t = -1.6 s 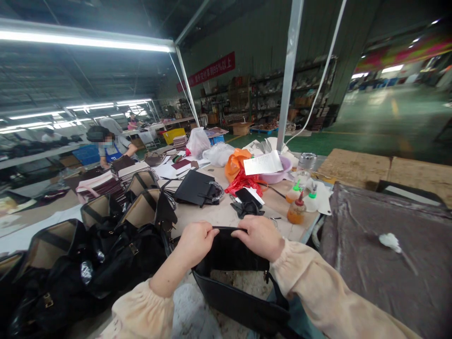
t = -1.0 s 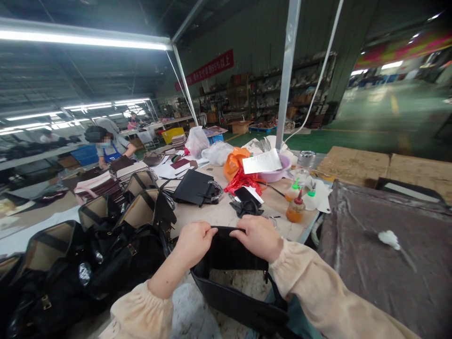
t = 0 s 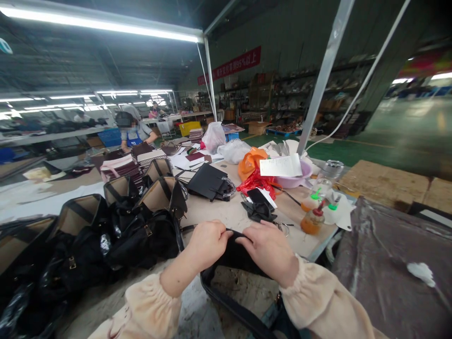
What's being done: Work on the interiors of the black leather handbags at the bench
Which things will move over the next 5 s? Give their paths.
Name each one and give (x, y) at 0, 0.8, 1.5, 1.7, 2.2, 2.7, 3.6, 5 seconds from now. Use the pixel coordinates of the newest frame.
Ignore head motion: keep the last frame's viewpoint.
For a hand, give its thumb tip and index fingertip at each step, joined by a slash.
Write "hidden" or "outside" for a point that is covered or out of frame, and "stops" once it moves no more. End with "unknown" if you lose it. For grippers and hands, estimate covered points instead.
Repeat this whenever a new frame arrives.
left hand: (230, 231)/(224, 239) (231, 252)/(224, 244) (221, 231)/(215, 241) (222, 229)/(215, 239) (226, 237)/(216, 241) (232, 237)/(225, 235) (226, 229)/(221, 238) (224, 223)/(219, 230)

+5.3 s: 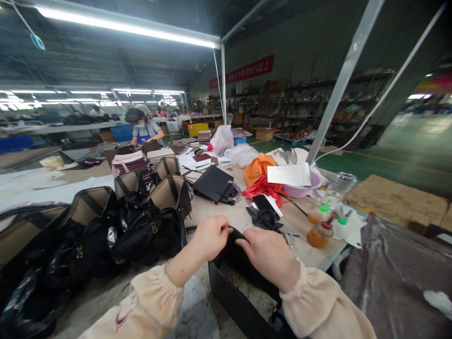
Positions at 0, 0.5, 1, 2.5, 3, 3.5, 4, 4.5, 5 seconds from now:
black leather handbag: (245, 283) (243, 283) (243, 284) (256, 277) (263, 282) (259, 280) stops
left hand: (230, 229)/(226, 235) (230, 230)/(226, 235) (230, 230)/(227, 235) (224, 231)/(233, 225) (252, 228)/(246, 230) (249, 224)/(243, 228) (247, 222)/(243, 226) stops
right hand: (241, 240)/(247, 245) (239, 234)/(244, 240) (243, 236)/(248, 243) (254, 233)/(258, 237) (263, 236)/(267, 243) (259, 236)/(265, 246) (255, 228)/(261, 237) (252, 222)/(259, 230) (254, 224)/(260, 231)

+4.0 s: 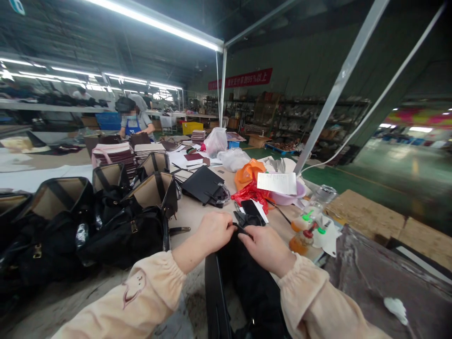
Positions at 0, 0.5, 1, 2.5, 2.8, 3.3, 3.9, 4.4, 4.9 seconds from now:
black leather handbag: (244, 286) (241, 284) (243, 284) (235, 288) (234, 289) (234, 288) (237, 287) (240, 290) (245, 291)
left hand: (235, 227)/(230, 230) (233, 225)/(230, 228) (232, 228)/(227, 231) (208, 233)/(217, 215) (211, 229)/(218, 217) (213, 228)/(218, 223) (220, 231)/(221, 223) (223, 232)/(220, 229) (227, 229)/(225, 231)
right hand: (241, 234)/(247, 243) (239, 227)/(245, 236) (241, 229)/(246, 237) (238, 226)/(239, 231) (238, 226)/(240, 231) (239, 228)/(238, 232) (239, 228)/(238, 233) (238, 229)/(238, 232) (241, 234)/(247, 238)

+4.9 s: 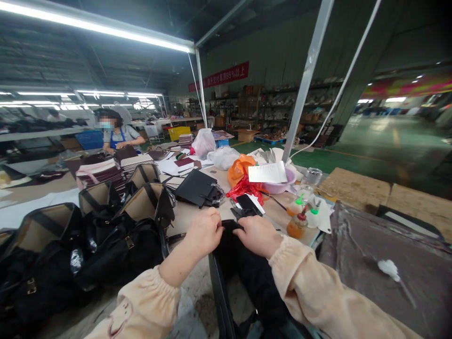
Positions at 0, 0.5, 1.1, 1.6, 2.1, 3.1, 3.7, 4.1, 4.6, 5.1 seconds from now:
right hand: (236, 229)/(242, 232) (238, 229)/(242, 232) (237, 229)/(241, 233) (236, 226)/(240, 230) (234, 224)/(239, 228) (251, 249)/(261, 261) (246, 242)/(256, 250) (234, 223)/(239, 230) stops

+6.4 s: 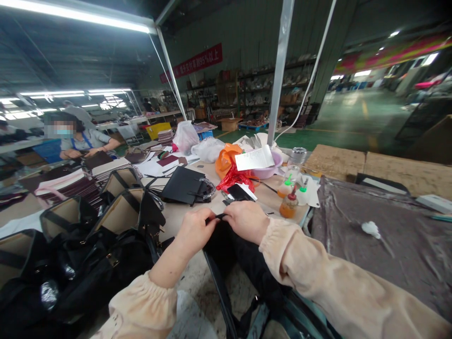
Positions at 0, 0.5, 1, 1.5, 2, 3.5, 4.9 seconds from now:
left hand: (217, 219)/(214, 223) (216, 218)/(214, 223) (215, 220)/(214, 220) (212, 222)/(211, 219) (212, 223)/(212, 221) (208, 220)/(207, 227) (205, 225)/(204, 223)
right hand: (225, 217)/(230, 219) (225, 216)/(224, 215) (223, 216)/(225, 218) (223, 216)/(226, 218) (224, 216)/(227, 218) (222, 216)/(225, 217) (214, 218)/(217, 218)

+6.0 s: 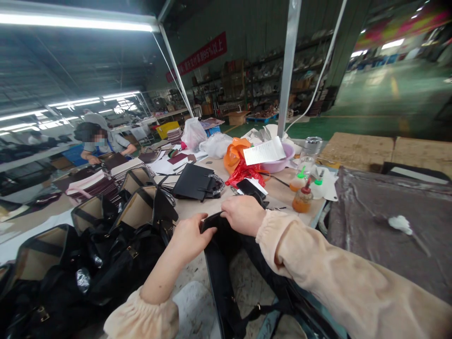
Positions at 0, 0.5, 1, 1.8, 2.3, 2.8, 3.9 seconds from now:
black leather handbag: (244, 275) (237, 275) (232, 275) (249, 317) (247, 321) (248, 328) (255, 326)
left hand: (212, 226)/(210, 221) (205, 222)/(199, 229) (206, 227)/(199, 234) (217, 256)/(216, 256) (222, 258)/(220, 261) (223, 269)/(215, 272) (232, 260)/(223, 252)
right hand: (222, 213)/(227, 214) (222, 213)/(227, 214) (221, 218)/(227, 217) (260, 249)/(259, 242) (240, 245)/(233, 247) (238, 251)/(234, 252) (241, 246)/(235, 245)

